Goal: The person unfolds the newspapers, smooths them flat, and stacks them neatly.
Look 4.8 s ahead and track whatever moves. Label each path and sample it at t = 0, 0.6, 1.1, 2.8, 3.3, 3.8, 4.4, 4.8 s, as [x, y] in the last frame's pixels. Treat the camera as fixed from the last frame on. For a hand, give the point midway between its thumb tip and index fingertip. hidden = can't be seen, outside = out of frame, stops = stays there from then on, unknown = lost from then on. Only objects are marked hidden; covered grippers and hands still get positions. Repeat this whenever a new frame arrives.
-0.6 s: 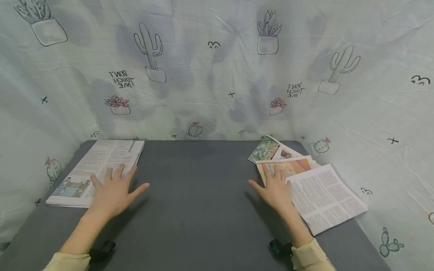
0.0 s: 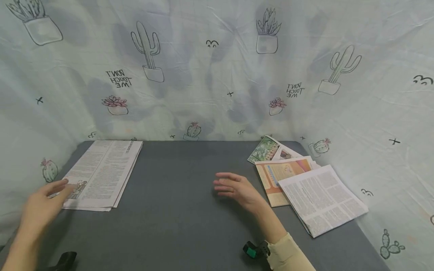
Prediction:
white newspaper with red masthead: [100, 174] [100, 174] [100, 174] [104, 167] [111, 170] [124, 172] [164, 178] [187, 186]
left hand: [60, 184] [42, 191] [45, 198] unknown
right hand: [216, 180] [151, 193] [134, 199] [120, 184] [125, 191] [144, 191] [185, 199] [210, 210]

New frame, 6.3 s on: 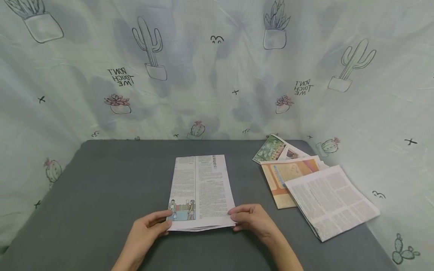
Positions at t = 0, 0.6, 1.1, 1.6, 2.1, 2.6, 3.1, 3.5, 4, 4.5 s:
left hand: [169, 218] [169, 220] [168, 221] [166, 219] [210, 212] [221, 218] [223, 219] [218, 217] [217, 221] [218, 222]
right hand: [228, 219] [227, 219] [227, 219] [227, 216] [226, 219] [222, 216] [219, 218] [217, 219] [220, 222] [224, 214]

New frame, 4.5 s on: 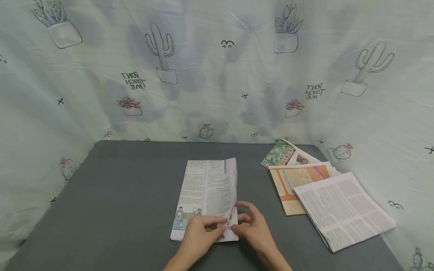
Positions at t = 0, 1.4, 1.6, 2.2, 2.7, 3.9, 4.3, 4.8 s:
white newspaper with red masthead: [206, 197] [208, 200] [209, 200] [212, 200] [215, 200] [199, 196] stops
left hand: [225, 226] [224, 227] [224, 227] [223, 226] [219, 222] [136, 207] [133, 217] [134, 219]
right hand: [231, 218] [231, 224] [232, 224] [235, 222] [239, 218] [255, 213] stops

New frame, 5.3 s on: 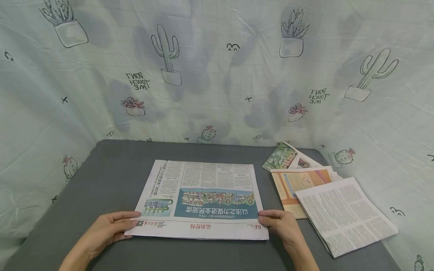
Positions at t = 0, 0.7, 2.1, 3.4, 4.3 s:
left hand: [135, 220] [134, 215] [130, 219] [126, 210] [129, 210]

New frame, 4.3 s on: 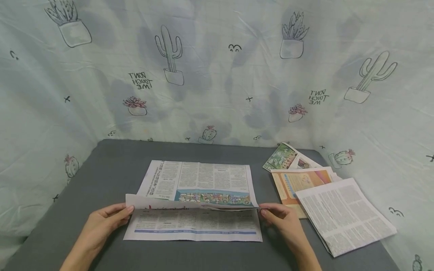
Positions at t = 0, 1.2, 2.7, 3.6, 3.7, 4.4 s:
white newspaper with red masthead: [197, 199] [198, 198] [198, 199] [196, 209] [196, 209] [198, 195]
left hand: [130, 208] [130, 210] [127, 206] [114, 183] [115, 178] [128, 148]
right hand: [259, 211] [257, 212] [260, 211] [273, 189] [275, 181] [265, 164]

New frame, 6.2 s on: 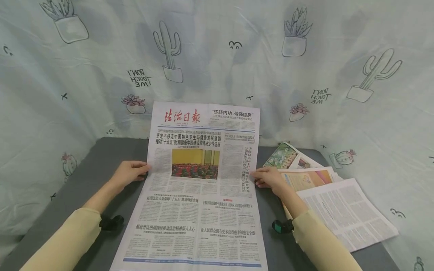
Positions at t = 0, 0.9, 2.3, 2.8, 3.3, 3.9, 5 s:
white newspaper with red masthead: [199, 187] [197, 201] [197, 203] stops
left hand: [146, 167] [141, 186] [140, 187] [140, 187] [152, 183] [230, 204] [250, 217]
right hand: [250, 175] [251, 194] [251, 195] [251, 195] [252, 207] [254, 209] [246, 215]

